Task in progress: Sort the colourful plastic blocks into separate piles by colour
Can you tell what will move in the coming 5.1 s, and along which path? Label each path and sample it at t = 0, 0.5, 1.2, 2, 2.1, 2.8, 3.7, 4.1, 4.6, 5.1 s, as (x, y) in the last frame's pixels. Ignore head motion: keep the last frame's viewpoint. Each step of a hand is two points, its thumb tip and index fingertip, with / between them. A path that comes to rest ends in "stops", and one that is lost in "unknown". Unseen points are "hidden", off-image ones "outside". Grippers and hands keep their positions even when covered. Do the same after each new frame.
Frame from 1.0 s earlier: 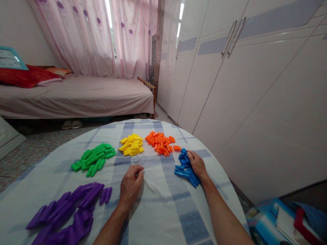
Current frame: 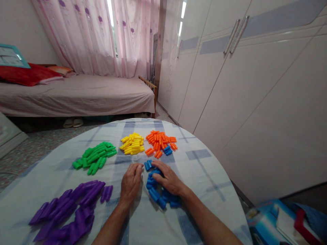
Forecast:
blue plastic blocks: (157, 189) (162, 182) (162, 182) (162, 182) (162, 182) (162, 182) (162, 182) (167, 190) hidden hidden
purple plastic blocks: (72, 210) (72, 210) (72, 210) (116, 201) (122, 199) (134, 183) (134, 183) (132, 196) hidden hidden
green plastic blocks: (96, 157) (96, 157) (96, 157) (96, 157) (96, 157) (99, 157) (119, 178) (112, 183) hidden hidden
orange plastic blocks: (160, 142) (160, 142) (160, 142) (160, 142) (160, 142) (160, 143) (156, 158) (153, 161) hidden hidden
yellow plastic blocks: (132, 144) (132, 144) (132, 144) (132, 144) (132, 144) (132, 144) (136, 143) (134, 150) hidden hidden
left hand: (141, 166)/(145, 167) (142, 167)/(145, 166) (142, 201)/(139, 183) (106, 188)/(113, 176) (113, 187)/(119, 176) (90, 147)/(95, 143) (127, 136)/(130, 134) (139, 134)/(144, 137) (129, 196)/(135, 181) (113, 185)/(112, 176)
right hand: (153, 175)/(151, 164) (185, 160)/(187, 152) (206, 177)/(208, 166) (205, 179)/(207, 168) (205, 179)/(207, 169) (170, 132)/(169, 130) (153, 131)/(151, 130) (142, 141)/(139, 135) (157, 195)/(151, 173) (165, 168)/(166, 159)

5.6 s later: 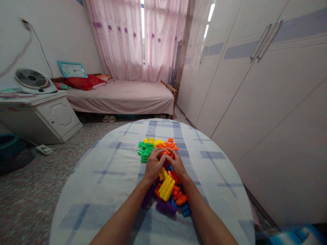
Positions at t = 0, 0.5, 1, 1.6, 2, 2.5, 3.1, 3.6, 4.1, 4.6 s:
mixed pile of colourful blocks: (163, 174) (163, 179) (160, 170) (160, 162) (159, 164) (159, 172) (156, 176) (159, 180) (163, 178) (162, 174)
left hand: (164, 156)/(165, 151) (151, 229)/(155, 184) (162, 190)/(159, 169) (146, 145)/(143, 140) (150, 140)/(150, 138) (160, 148)/(162, 145) (132, 166)/(136, 161) (147, 151)/(150, 147) (163, 198)/(168, 183) (152, 198)/(151, 173)
right hand: (166, 155)/(165, 149) (181, 220)/(183, 181) (171, 191)/(171, 173) (174, 144)/(174, 140) (168, 141)/(166, 140) (162, 149)/(160, 145) (154, 136)/(155, 133) (156, 148)/(154, 149) (182, 189)/(179, 173) (167, 208)/(167, 179)

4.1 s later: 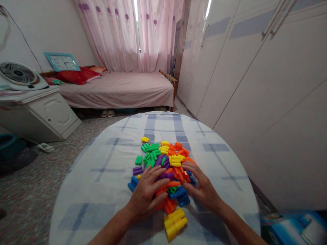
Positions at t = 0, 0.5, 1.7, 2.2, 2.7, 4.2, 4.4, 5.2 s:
mixed pile of colourful blocks: (163, 174) (163, 169) (163, 163) (163, 163) (163, 165) (173, 159) (168, 161) (169, 164)
left hand: (164, 196)/(169, 180) (153, 195)/(151, 170) (129, 164)/(133, 158) (130, 158)/(135, 152) (153, 140)/(155, 143) (179, 171)/(173, 152) (175, 149)/(171, 145) (154, 175)/(152, 150)
right hand: (184, 187)/(180, 169) (168, 205)/(168, 175) (195, 179)/(194, 166) (195, 177)/(194, 166) (196, 176)/(196, 167) (191, 154)/(188, 152) (185, 153)/(182, 150) (184, 149)/(184, 145)

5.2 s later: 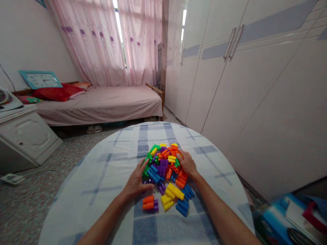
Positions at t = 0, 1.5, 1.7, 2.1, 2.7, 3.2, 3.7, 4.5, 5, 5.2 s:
mixed pile of colourful blocks: (166, 173) (166, 183) (165, 184) (160, 185) (162, 179) (160, 179) (161, 178) (163, 178) (164, 178) (161, 179)
left hand: (152, 186)/(148, 161) (159, 156)/(158, 146) (158, 159)/(159, 149) (147, 209)/(147, 183) (156, 206)/(157, 186) (161, 161)/(159, 150) (134, 178)/(134, 171) (144, 157)/(145, 154) (150, 166)/(153, 162) (141, 173)/(140, 166)
right hand: (178, 156)/(178, 151) (167, 149)/(167, 145) (166, 152)/(165, 149) (178, 196)/(177, 172) (173, 211)/(169, 184) (163, 167)/(166, 157) (187, 169)/(188, 161) (184, 171)/(183, 164) stops

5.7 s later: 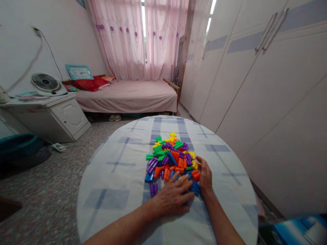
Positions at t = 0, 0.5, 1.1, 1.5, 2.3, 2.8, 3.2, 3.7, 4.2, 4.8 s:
left hand: (190, 208)/(194, 196) (157, 155)/(157, 150) (156, 142)/(158, 140) (166, 141)/(168, 143) (165, 144)/(165, 142) (153, 147)/(154, 147) (153, 147)/(155, 145) (152, 149)/(156, 145) (151, 144)/(154, 147) (151, 144)/(154, 147)
right hand: (203, 162)/(197, 158) (200, 162)/(195, 158) (195, 162)/(192, 158) (195, 163)/(193, 158) (193, 164)/(192, 159) (181, 138)/(181, 134) (164, 139)/(164, 139) (156, 169)/(155, 162) (158, 173)/(156, 166) (190, 141)/(188, 141)

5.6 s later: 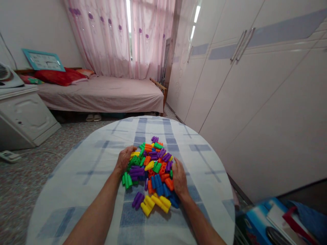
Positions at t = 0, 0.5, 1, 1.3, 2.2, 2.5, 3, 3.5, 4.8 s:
mixed pile of colourful blocks: (152, 173) (152, 172) (154, 167) (155, 168) (152, 166) (154, 166) (151, 163) (150, 162) (150, 159)
left hand: (133, 147)/(137, 150) (151, 211)/(161, 199) (160, 174)/(158, 164) (151, 153)/(149, 146) (165, 160)/(165, 155) (152, 156)/(151, 146) (151, 185)/(153, 161) (160, 147)/(159, 139) (128, 146)/(133, 146)
right hand: (174, 165)/(173, 159) (185, 164)/(182, 160) (180, 164)/(177, 160) (180, 164)/(177, 161) (184, 163)/(179, 160) (181, 164)/(179, 160) (177, 167)/(178, 160) (176, 170)/(177, 162) (174, 144)/(174, 140)

